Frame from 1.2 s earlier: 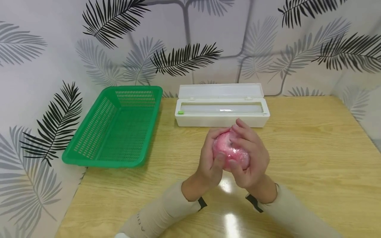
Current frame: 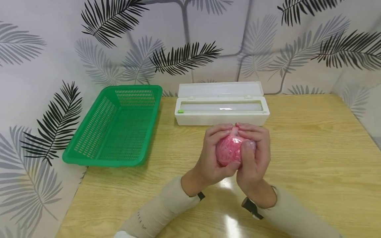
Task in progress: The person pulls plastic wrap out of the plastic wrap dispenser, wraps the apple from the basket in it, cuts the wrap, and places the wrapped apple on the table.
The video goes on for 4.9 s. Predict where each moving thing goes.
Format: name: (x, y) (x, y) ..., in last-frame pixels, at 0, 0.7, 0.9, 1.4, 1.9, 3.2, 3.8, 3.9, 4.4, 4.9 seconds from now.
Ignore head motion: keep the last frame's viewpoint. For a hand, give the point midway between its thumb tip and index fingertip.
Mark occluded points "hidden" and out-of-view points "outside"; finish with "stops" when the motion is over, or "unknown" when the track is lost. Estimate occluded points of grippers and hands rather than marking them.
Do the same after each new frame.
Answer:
red apple in plastic wrap: (234, 149) (230, 143) (230, 144) (236, 137) (236, 140) (225, 126) (229, 127) (229, 127) (228, 126) (223, 132)
left hand: (231, 145) (226, 132) (226, 132) (234, 139) (233, 139) (219, 114) (226, 126) (224, 124) (226, 121) (221, 131)
right hand: (240, 137) (232, 139) (234, 138) (242, 127) (242, 130) (227, 126) (236, 120) (234, 120) (234, 120) (228, 127)

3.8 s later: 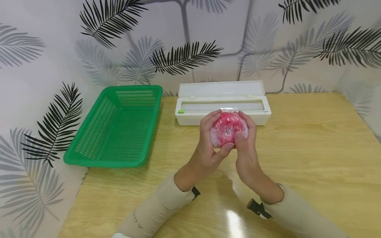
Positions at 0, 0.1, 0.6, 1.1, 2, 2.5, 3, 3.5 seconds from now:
left hand: (225, 128) (224, 127) (226, 124) (221, 133) stops
right hand: (236, 122) (234, 122) (234, 123) (228, 129) (230, 133) stops

